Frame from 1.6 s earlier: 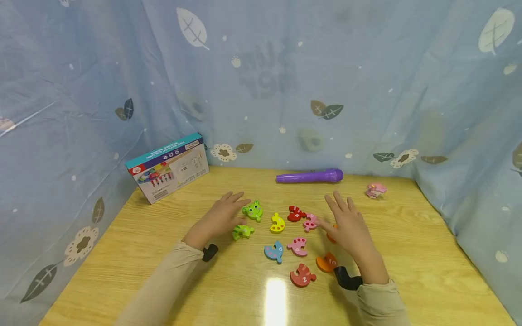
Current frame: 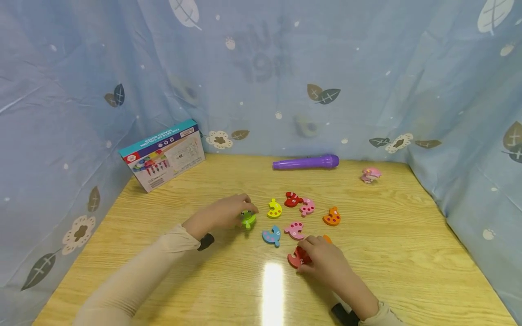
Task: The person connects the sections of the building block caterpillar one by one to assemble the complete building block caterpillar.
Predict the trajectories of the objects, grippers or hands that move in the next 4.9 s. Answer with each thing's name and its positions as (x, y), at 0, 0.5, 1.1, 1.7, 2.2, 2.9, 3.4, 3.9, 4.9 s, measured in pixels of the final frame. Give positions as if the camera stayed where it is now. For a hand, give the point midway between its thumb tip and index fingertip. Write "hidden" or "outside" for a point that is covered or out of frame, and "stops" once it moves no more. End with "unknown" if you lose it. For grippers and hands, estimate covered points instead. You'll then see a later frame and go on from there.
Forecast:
green caterpillar head block: (248, 218) (254, 240) (250, 241) stops
coral red number 2 block: (298, 259) (296, 259) (259, 257) (248, 253) stops
orange dotted number 3 block: (332, 217) (332, 217) (332, 217) (332, 217) (332, 217) (332, 217) (332, 217) (332, 217) (298, 230)
left hand: (251, 220) (257, 241) (253, 241) (253, 241) (251, 241) (248, 238) stops
right hand: (298, 262) (295, 261) (259, 259) (249, 253) (247, 256) (244, 258) (285, 237) (329, 214) (297, 230)

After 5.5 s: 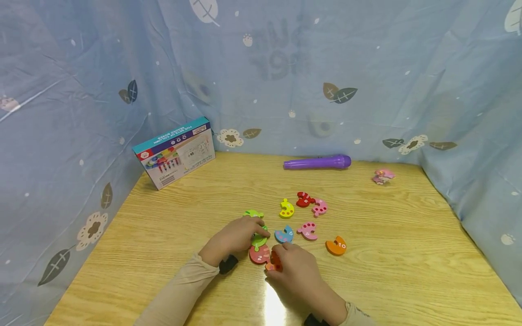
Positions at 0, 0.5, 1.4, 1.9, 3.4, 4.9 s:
pink dotted number 4 block: (308, 231) (308, 231) (306, 233) (306, 238) (279, 245) (281, 248)
right hand: (272, 268) (269, 269) (306, 236) (305, 238) (276, 248) (269, 215)

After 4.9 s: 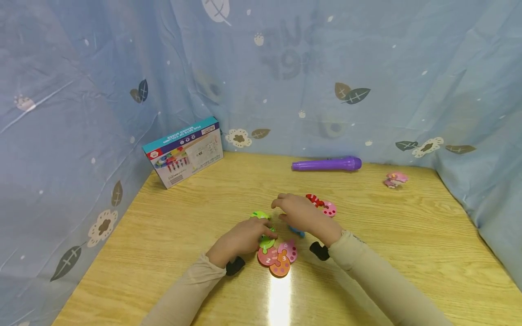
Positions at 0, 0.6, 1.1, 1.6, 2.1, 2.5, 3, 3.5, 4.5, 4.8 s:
green striped number 5 block: (261, 216) (264, 214) (285, 213) (296, 237) (296, 236) (299, 237) stops
blue number 6 block: (298, 230) (298, 230) (298, 230) (298, 230) (298, 230) (298, 230) (298, 230) (298, 230) (300, 222) (315, 227)
right hand: (277, 217) (274, 217) (297, 220) (309, 248) (309, 247) (311, 251) (309, 253) (308, 254) (301, 225) (311, 232)

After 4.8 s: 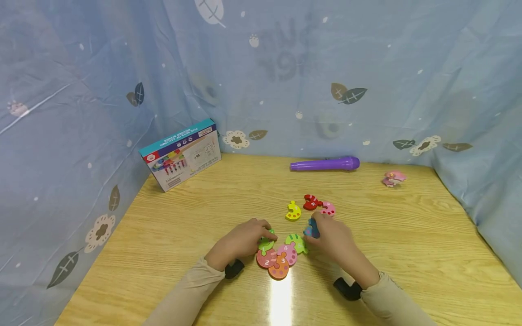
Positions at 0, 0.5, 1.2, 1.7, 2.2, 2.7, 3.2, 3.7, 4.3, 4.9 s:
blue number 6 block: (312, 228) (311, 250) (309, 251) stops
yellow dotted number 7 block: (293, 211) (293, 211) (293, 211) (293, 211) (293, 211) (293, 210) (297, 214) (323, 251) (320, 264) (320, 266)
right hand: (310, 232) (308, 254) (306, 255) (305, 257) (307, 239) (293, 213) (295, 216) (321, 253) (318, 269) (338, 250)

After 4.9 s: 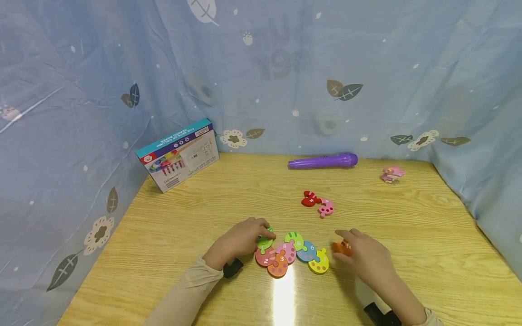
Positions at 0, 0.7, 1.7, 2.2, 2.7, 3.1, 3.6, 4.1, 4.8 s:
red striped number 8 block: (310, 198) (310, 198) (309, 198) (312, 207) (322, 242) (327, 246) stops
right hand: (336, 247) (327, 206) (310, 204) (312, 211) (320, 244) (326, 248) (328, 254) (332, 244) (329, 205)

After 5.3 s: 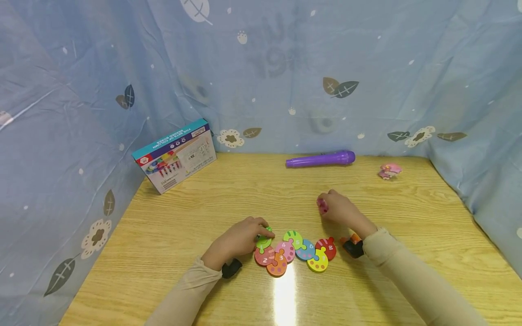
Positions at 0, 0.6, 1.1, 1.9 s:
pink dotted number 9 block: (323, 206) (331, 220) (338, 237) (334, 239)
right hand: (324, 209) (328, 223) (333, 236) (342, 238)

